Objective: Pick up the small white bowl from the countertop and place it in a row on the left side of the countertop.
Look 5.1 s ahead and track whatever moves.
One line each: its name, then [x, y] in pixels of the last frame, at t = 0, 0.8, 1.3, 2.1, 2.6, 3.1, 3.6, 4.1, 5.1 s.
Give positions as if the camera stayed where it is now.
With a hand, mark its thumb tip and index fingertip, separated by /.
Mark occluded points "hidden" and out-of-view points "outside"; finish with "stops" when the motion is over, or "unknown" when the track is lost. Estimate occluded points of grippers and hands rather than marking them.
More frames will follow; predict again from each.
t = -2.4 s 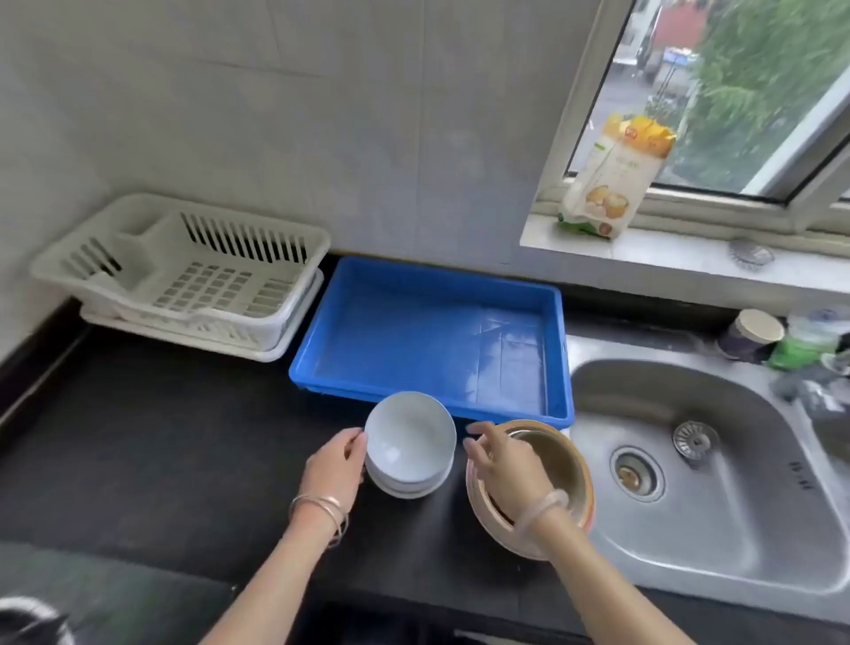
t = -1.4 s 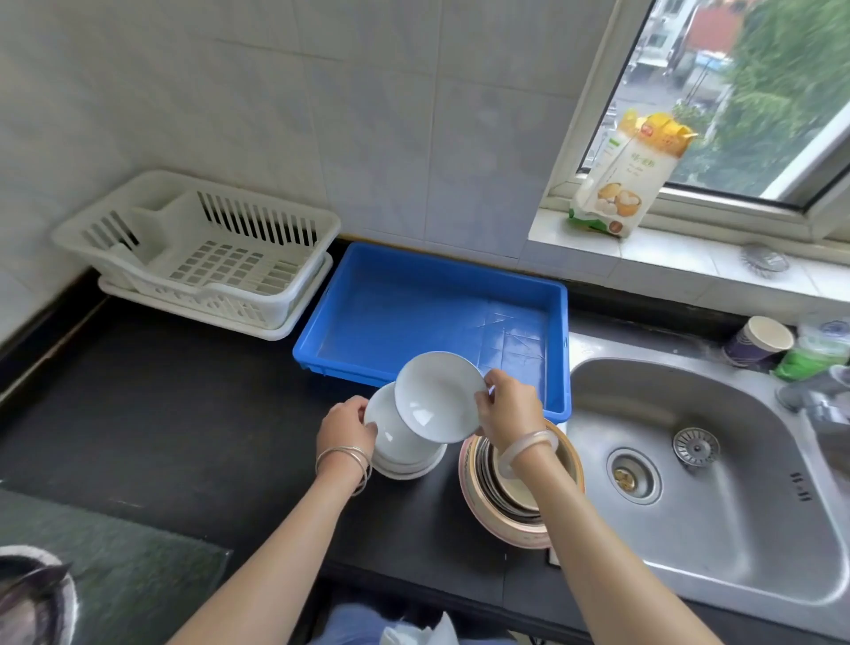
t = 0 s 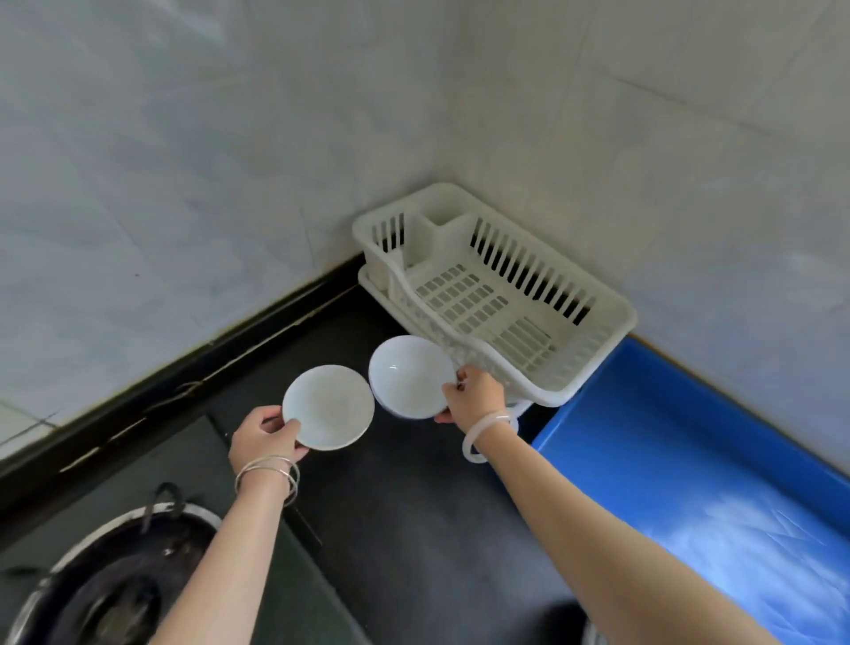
small white bowl: [412, 376] [362, 346] [351, 325] [337, 307] stops
small white bowl: [328, 407] [287, 371] [283, 357] [277, 345] stops
small white bowl: hidden hidden hidden hidden hidden outside outside outside [654, 566]
small white bowl: hidden hidden hidden hidden hidden hidden hidden outside [520, 523]
left hand: [297, 426]/[291, 411] [267, 396]/[254, 388] [279, 382]/[260, 376] [270, 374]/[256, 369] [362, 418]/[360, 405] [629, 641]/[611, 594] outside/[616, 608] [618, 634]/[618, 619] [467, 507]/[475, 491]
right hand: [451, 383]/[447, 379] [390, 358]/[393, 354] [370, 349]/[375, 338] [359, 322]/[366, 321] [426, 354]/[413, 355] [694, 635]/[679, 609] outside outside [708, 566]/[701, 559]

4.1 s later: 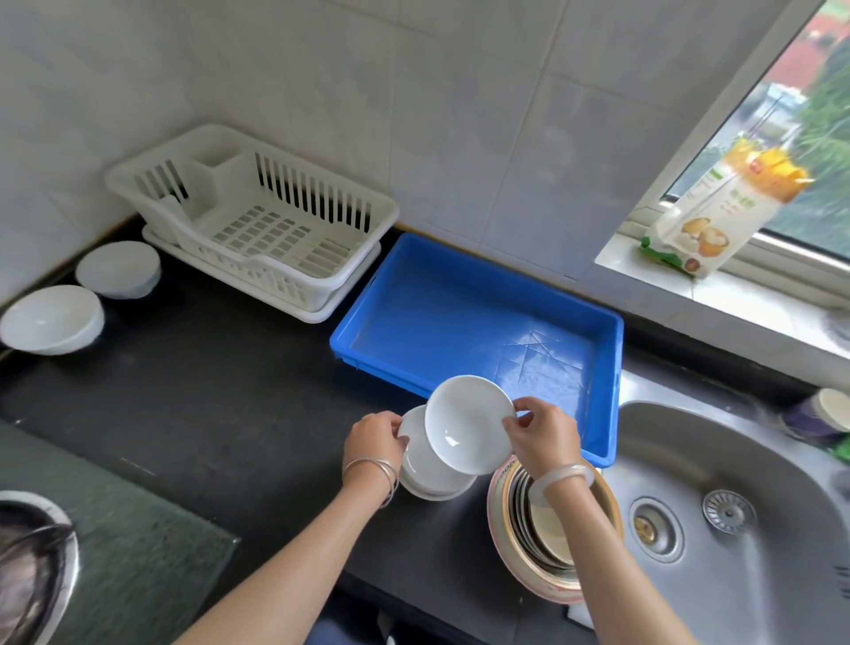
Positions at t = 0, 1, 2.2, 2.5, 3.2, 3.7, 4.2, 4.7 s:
small white bowl: [470, 424] [387, 361] [191, 317] [190, 316] [170, 300] stops
small white bowl: [428, 452] [304, 377] [110, 365] [114, 366] [110, 361] stops
left hand: [401, 430]/[403, 423] [256, 379]/[262, 366] [79, 395]/[69, 388] [90, 397]/[79, 394] [100, 392]/[89, 391] [160, 402]/[158, 390] [381, 430]/[381, 413] [401, 462]/[396, 433]
right hand: [509, 412]/[508, 408] [429, 352]/[424, 349] [227, 320]/[230, 310] [221, 329]/[230, 317] [198, 317]/[212, 303] [241, 316]/[235, 318] [464, 419]/[459, 413] [472, 441]/[479, 435]

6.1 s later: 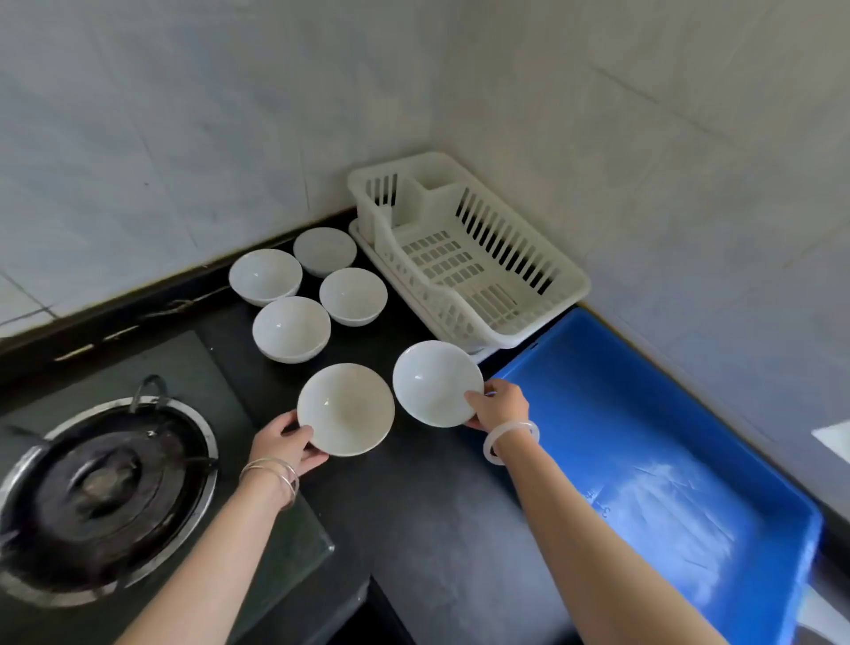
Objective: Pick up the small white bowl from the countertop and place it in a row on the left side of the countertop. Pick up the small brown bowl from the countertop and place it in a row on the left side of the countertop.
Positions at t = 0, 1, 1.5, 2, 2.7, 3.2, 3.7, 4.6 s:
small white bowl: [437, 383] [401, 354] stops
wider white bowl: [345, 410] [327, 390] stops
small brown bowl: outside outside outside outside outside outside outside [553, 508]
small brown bowl: hidden hidden hidden hidden hidden hidden outside [452, 510]
left hand: [312, 432]/[307, 412] [299, 415]/[292, 399] [303, 417]/[294, 408] [452, 499]/[456, 488] outside outside outside [409, 502]/[409, 506]
right hand: [471, 395]/[473, 394] [425, 371]/[428, 371] [420, 370]/[422, 367] [544, 465]/[530, 468] outside outside outside [579, 519]/[578, 511]

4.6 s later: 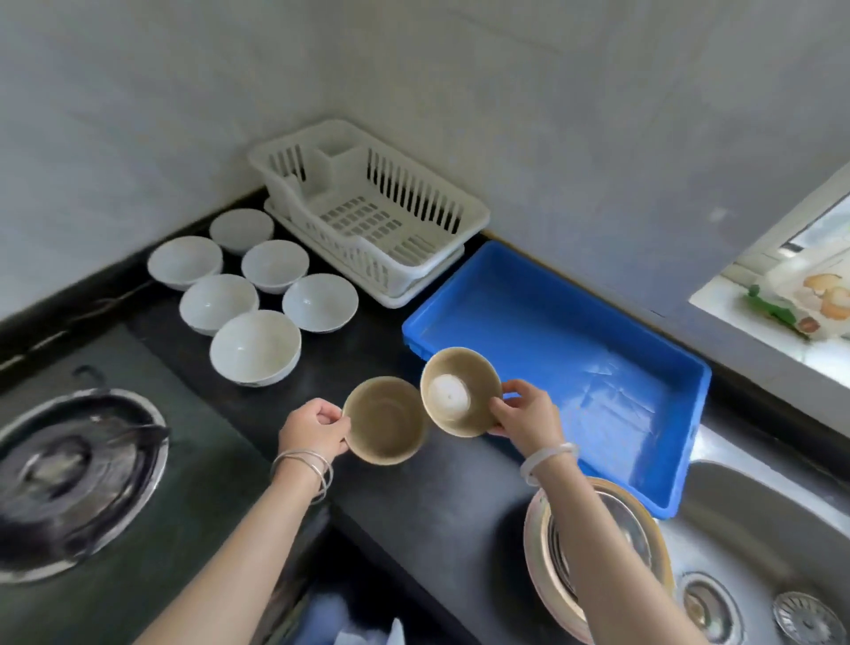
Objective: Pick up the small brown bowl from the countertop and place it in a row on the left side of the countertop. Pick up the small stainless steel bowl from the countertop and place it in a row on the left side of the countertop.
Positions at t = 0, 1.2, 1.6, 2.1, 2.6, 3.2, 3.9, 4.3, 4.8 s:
small brown bowl: [461, 391] [360, 352] stops
small brown bowl: [385, 420] [311, 406] stops
small stainless steel bowl: [608, 536] [608, 536] [608, 536] [608, 536] [608, 536] [628, 560] [667, 568] [613, 484] [437, 411]
small stainless steel bowl: hidden hidden hidden hidden hidden hidden [594, 563] [526, 479] [374, 464]
left hand: [345, 421]/[343, 421] [276, 420]/[273, 414] [271, 416]/[271, 409] [413, 429]/[420, 422] [572, 519]/[572, 502] [571, 498]/[575, 494] [576, 506]/[578, 509] [487, 455]/[492, 454] [333, 462]/[333, 458]
right hand: [494, 402]/[492, 396] [387, 362]/[394, 351] [392, 363]/[392, 357] [538, 435]/[526, 431] [663, 576]/[651, 571] [668, 572]/[675, 579] [710, 591]/[704, 584] [654, 498]/[656, 487] [475, 419]/[474, 414]

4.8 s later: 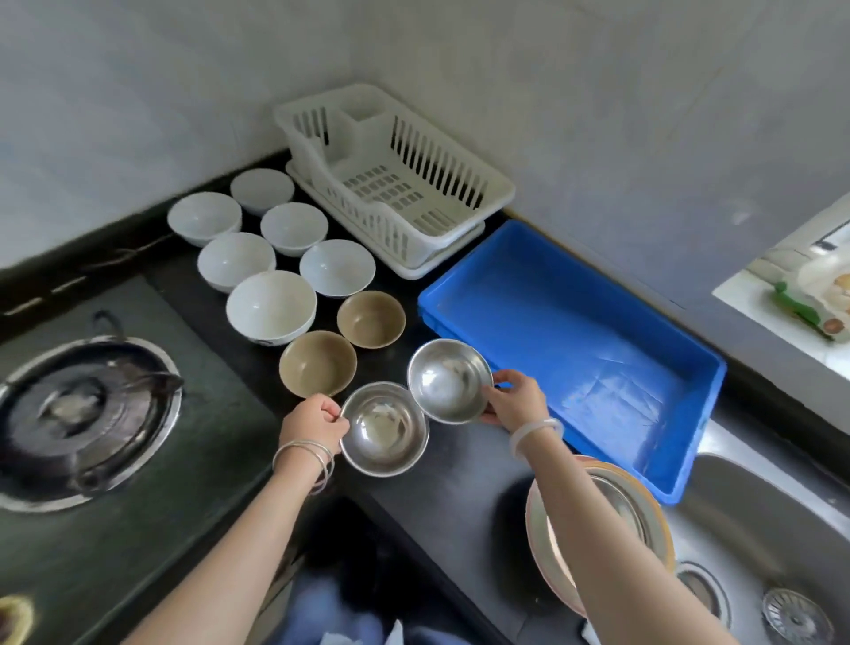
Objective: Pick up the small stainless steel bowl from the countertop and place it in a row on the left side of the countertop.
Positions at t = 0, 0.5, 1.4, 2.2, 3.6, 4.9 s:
small stainless steel bowl: [449, 380] [426, 377] [418, 369] stops
small stainless steel bowl: [382, 428] [361, 429] stops
small stainless steel bowl: [615, 516] [615, 516] [615, 516] [615, 516] [661, 550] [621, 441]
stainless steel bowl: hidden hidden hidden hidden [600, 543] [527, 469]
left hand: [343, 423]/[343, 419] [321, 427]/[321, 423] [316, 419]/[321, 411] [576, 492]/[574, 468] [577, 501]/[582, 471] [483, 410]/[488, 412]
right hand: [486, 393]/[485, 387] [452, 385]/[456, 379] [457, 378]/[454, 376] [665, 569]/[659, 564] [704, 589]/[708, 599] [649, 459]/[649, 453]

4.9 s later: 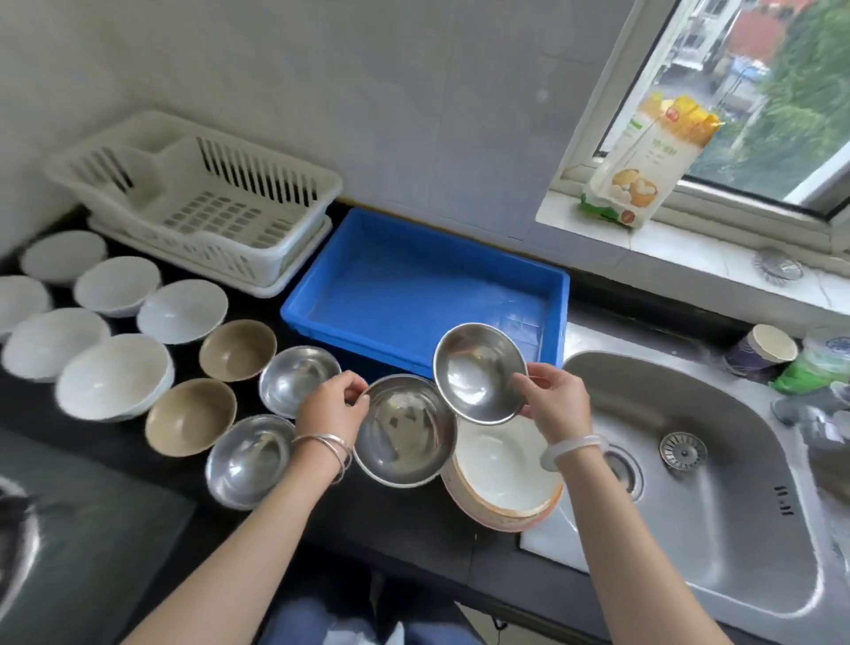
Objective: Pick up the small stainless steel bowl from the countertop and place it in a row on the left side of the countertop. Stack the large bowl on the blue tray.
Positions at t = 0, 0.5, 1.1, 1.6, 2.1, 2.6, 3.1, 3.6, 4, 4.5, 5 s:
small stainless steel bowl: [479, 372] [389, 390] stops
stainless steel bowl: [402, 430] [346, 485] [350, 473] stops
large orange-rimmed bowl: [506, 464] [506, 464] [506, 464] [506, 464] [506, 464] [507, 454] [471, 450] [513, 435] [597, 509] [596, 549] [597, 549]
left hand: [364, 393]/[369, 393] [320, 446]/[325, 445] [321, 433]/[335, 431] [321, 438]/[342, 427] [356, 403]/[366, 401] [464, 442]/[459, 426] [419, 415]/[432, 409] [461, 388]/[479, 386] [549, 451]/[556, 449] [553, 493]/[558, 490] [551, 498]/[557, 484]
right hand: [514, 377]/[511, 373] [432, 388]/[428, 394] [426, 402]/[418, 403] [421, 395]/[418, 389] [462, 377]/[460, 369] [557, 465]/[556, 454] [523, 467]/[523, 468] [568, 466]/[558, 474] [659, 547]/[646, 539] [651, 589]/[646, 575] [660, 581]/[651, 571]

